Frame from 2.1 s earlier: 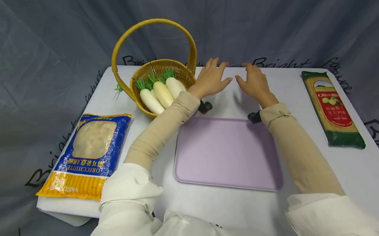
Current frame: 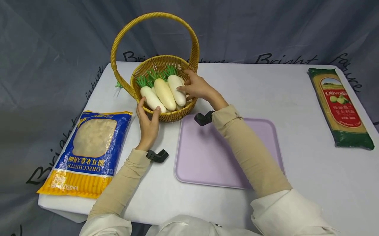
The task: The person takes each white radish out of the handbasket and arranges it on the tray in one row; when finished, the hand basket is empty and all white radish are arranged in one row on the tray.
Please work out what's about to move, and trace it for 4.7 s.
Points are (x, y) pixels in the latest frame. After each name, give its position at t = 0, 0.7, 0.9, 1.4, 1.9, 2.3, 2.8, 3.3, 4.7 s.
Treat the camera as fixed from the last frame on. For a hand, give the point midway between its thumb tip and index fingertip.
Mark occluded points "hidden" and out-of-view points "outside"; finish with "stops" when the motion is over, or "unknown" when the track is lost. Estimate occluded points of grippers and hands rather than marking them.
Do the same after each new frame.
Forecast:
white radish with green top: (176, 89) (177, 89) (177, 88) (180, 87) (183, 86) (186, 89) (190, 114) (191, 152) (184, 157)
right hand: (184, 79) (179, 82) (180, 82) (181, 81) (186, 79) (192, 84) (196, 110) (194, 149) (192, 150)

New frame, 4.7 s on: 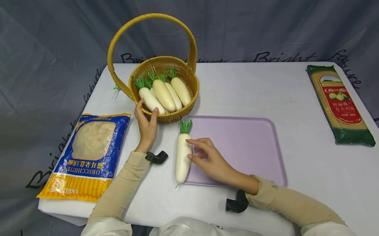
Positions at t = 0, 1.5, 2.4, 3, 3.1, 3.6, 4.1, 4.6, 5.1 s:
right hand: (191, 150) (179, 72) (170, 83) (168, 86) (168, 86) (165, 86) (166, 86) (167, 83) (171, 78)

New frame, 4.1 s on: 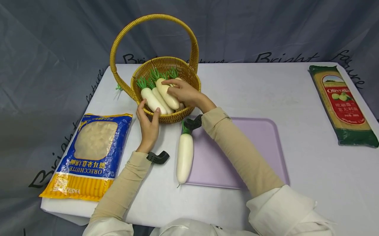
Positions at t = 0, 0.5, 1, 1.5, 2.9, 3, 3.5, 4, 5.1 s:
yellowish white radish with green top: (167, 94) (167, 92) (169, 88) (174, 81) (209, 144) (208, 147) (205, 156) (201, 156) (202, 158)
right hand: (168, 86) (169, 84) (173, 79) (180, 73) (217, 139) (217, 141) (210, 152) (209, 155) (214, 150)

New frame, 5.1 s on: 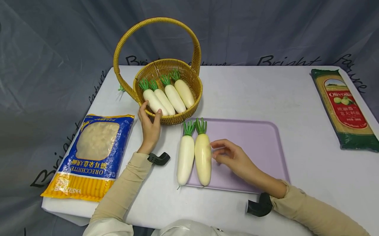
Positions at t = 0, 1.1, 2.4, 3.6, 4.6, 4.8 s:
white radish with green top: (154, 102) (154, 102) (153, 101) (156, 97) (175, 89) (191, 92)
right hand: (216, 152) (171, 82) (158, 99) (162, 89) (184, 83) (202, 89)

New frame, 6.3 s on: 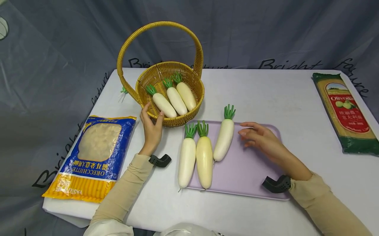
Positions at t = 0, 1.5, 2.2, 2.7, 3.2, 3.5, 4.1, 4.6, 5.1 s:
white radish with green top: (224, 139) (221, 160) (221, 164) stops
right hand: (245, 129) (226, 141) (224, 145) (211, 115) (192, 80) (186, 79) (188, 86) stops

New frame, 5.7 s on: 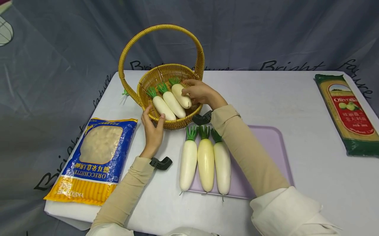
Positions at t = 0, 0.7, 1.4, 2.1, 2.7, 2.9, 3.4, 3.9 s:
cream white radish with green top: (181, 96) (182, 89) (200, 88) (253, 128) (249, 158) (244, 165) (239, 167) (240, 167)
right hand: (185, 87) (188, 83) (209, 82) (263, 122) (257, 152) (252, 158) (250, 161) (253, 155)

